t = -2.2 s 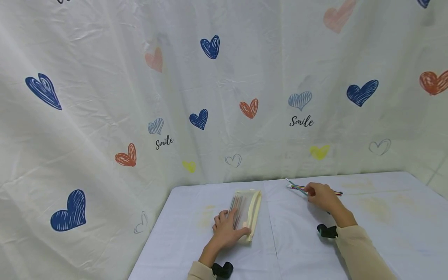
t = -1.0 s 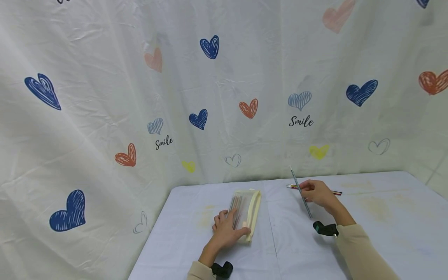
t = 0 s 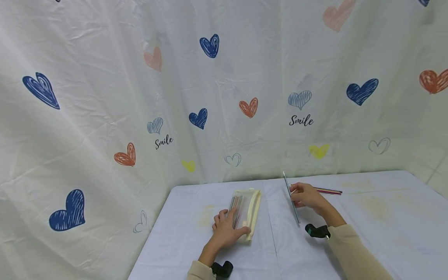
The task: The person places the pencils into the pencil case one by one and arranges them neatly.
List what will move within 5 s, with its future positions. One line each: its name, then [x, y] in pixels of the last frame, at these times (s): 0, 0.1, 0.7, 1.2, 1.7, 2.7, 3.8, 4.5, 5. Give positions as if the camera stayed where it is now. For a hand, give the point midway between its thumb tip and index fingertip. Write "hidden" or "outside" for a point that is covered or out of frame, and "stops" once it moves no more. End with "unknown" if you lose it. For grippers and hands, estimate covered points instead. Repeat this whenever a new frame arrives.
teal pencil: [291, 199] [290, 200] [284, 204] [280, 206] [276, 213] [260, 217] [253, 217] hidden hidden
right hand: [297, 196] [296, 198] [290, 202] [286, 202] [280, 207] [266, 212] [260, 210] [260, 211] [271, 203]

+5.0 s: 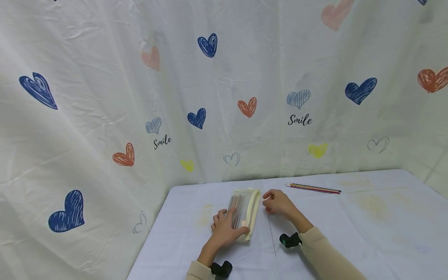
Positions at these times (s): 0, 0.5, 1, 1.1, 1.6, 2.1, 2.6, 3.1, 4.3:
right hand: [270, 202] [290, 193] [304, 190] [307, 190] [315, 190] [319, 192] [318, 192] [318, 192] [313, 193]

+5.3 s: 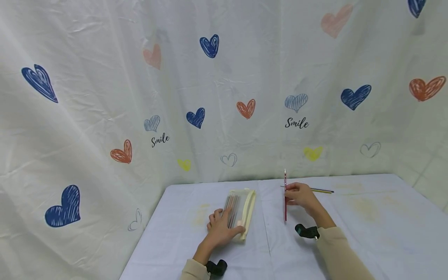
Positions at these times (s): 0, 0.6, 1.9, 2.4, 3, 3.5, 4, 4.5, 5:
red pencil: [286, 197] [279, 206] [262, 218] [253, 219] [249, 218] [248, 217] hidden hidden hidden
right hand: [291, 193] [285, 203] [266, 213] [258, 212] [255, 209] [254, 208] [256, 208] [268, 200] [285, 194]

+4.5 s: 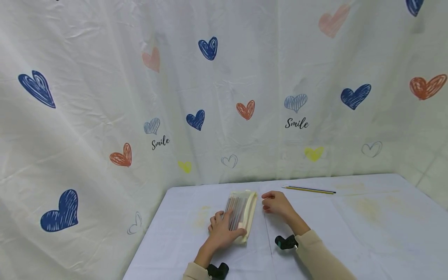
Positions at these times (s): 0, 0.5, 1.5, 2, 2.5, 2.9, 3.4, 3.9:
yellow pencil: [308, 190] [308, 190] [307, 190] [307, 189] [306, 194] [307, 196] [306, 195] [299, 197]
right hand: [269, 201] [287, 195] [312, 193] [312, 192] [312, 195] [312, 197] [311, 195] [302, 195]

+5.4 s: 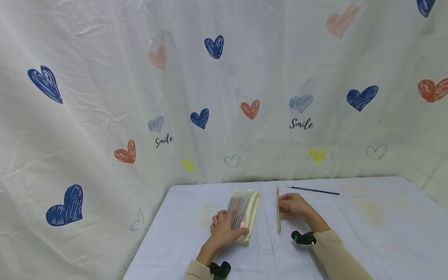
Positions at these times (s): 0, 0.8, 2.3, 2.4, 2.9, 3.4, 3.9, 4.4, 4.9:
yellow pencil: [279, 209] [263, 219] [252, 220] [252, 220] hidden hidden hidden hidden hidden
right hand: [284, 205] [267, 213] [258, 209] [258, 209] [259, 209] [268, 204] [286, 195] [305, 187] [317, 189]

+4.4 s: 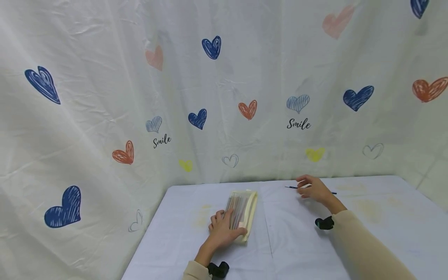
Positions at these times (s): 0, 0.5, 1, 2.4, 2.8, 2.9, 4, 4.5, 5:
dark blue pencil: [311, 190] [311, 190] [310, 190] [305, 186] [301, 184] [299, 185] [280, 195] [274, 202] [271, 206]
right hand: [302, 187] [314, 188] [319, 191] [313, 187] [306, 185] [304, 185] [286, 193] [280, 199] [278, 204]

